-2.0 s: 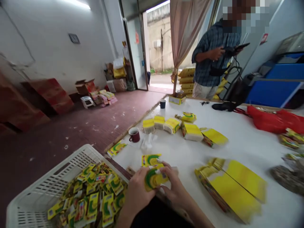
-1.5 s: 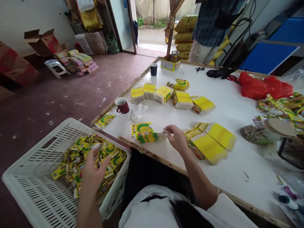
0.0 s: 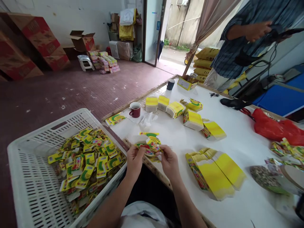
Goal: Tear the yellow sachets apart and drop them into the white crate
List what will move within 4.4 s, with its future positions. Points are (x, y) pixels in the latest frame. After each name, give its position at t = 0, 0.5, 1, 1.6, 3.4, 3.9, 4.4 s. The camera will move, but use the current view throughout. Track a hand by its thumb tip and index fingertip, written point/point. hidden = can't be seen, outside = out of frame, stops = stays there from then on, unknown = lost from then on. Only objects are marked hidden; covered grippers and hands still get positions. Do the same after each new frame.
yellow packet with green swirl: (149, 148) (146, 158) (154, 161) (150, 155) hidden hidden hidden
yellow packet with green swirl: hidden (147, 138) (147, 138) (147, 138) (137, 150) (138, 152) (147, 151)
left hand: (143, 147)/(145, 147) (147, 164)/(145, 142) unknown
right hand: (155, 154)/(153, 150) (151, 163)/(149, 158) (150, 157)/(152, 140) (159, 160)/(152, 152) (149, 164)/(153, 158) (141, 163)/(143, 156) (158, 152)/(155, 154)

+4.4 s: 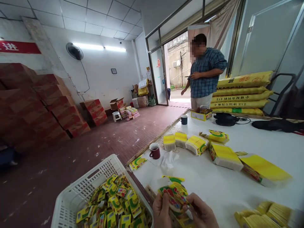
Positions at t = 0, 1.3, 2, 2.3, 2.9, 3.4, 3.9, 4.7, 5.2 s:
yellow packet with green swirl: (174, 200) (182, 207) (181, 207) (176, 219) hidden hidden hidden hidden hidden
yellow packet with green swirl: hidden (174, 183) (174, 183) (174, 183) (175, 185) (173, 185) (168, 198) (190, 223) (184, 209)
left hand: (165, 191)/(170, 192) (184, 223)/(179, 196) (183, 224)/(177, 197) outside/(175, 204) (166, 186)/(156, 176) (159, 200)/(157, 180) (164, 197)/(164, 185) outside/(186, 201) (183, 219)/(177, 192)
right hand: (187, 202)/(185, 205) (193, 210)/(183, 192) (186, 214)/(182, 191) (180, 216)/(174, 193) (187, 194)/(185, 189) (186, 201)/(188, 193) (181, 211)/(178, 203) (187, 206)/(183, 189) (189, 213)/(179, 191)

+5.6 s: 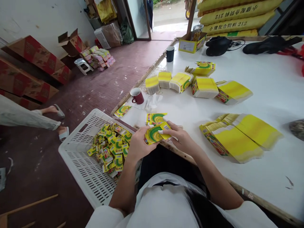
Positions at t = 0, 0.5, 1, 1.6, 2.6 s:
yellow packet with green swirl: (157, 134) (116, 130) hidden hidden hidden
yellow packet with green swirl: (156, 118) (158, 120) (159, 120) (144, 138) (168, 138)
left hand: (158, 141)/(154, 127) (126, 136)/(121, 130) (132, 132)/(136, 133) (136, 135)/(144, 128) (172, 149)/(165, 129)
right hand: (167, 137)/(159, 133) (167, 126)/(167, 119) (165, 124)/(167, 122) (152, 146)/(154, 136) (171, 132)/(172, 120)

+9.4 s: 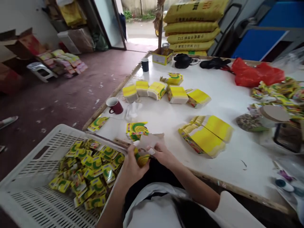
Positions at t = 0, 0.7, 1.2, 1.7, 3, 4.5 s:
yellow packet with green swirl: (143, 154) (143, 147) (148, 152) (143, 150) (95, 158) hidden
yellow packet with green swirl: (137, 129) (137, 129) (137, 129) (137, 129) (138, 129) (137, 161)
left hand: (146, 158)/(137, 143) (146, 152)/(137, 140) (149, 160)/(147, 143) (144, 154)/(141, 142) (106, 161)/(86, 155) unknown
right hand: (145, 146)/(141, 138) (154, 143)/(147, 145) (146, 150)/(140, 140) (148, 153)/(142, 136) (147, 132)/(147, 129) (147, 154)/(142, 159)

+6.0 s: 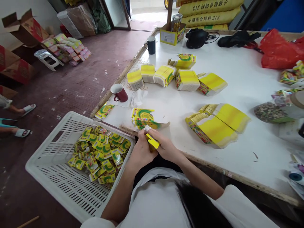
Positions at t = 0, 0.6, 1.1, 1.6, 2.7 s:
yellow packet with green swirl: (152, 141) (147, 141) (106, 145) hidden hidden
yellow packet with green swirl: (143, 115) (143, 115) (143, 115) (139, 120) (143, 146)
left hand: (154, 148)/(149, 131) (150, 149)/(144, 134) (116, 152)/(98, 142) (122, 143)/(130, 135) (146, 158)/(139, 132)
right hand: (151, 141)/(144, 128) (155, 146)/(150, 142) (150, 123)/(151, 118) (151, 131)/(152, 124) (152, 146)/(148, 151)

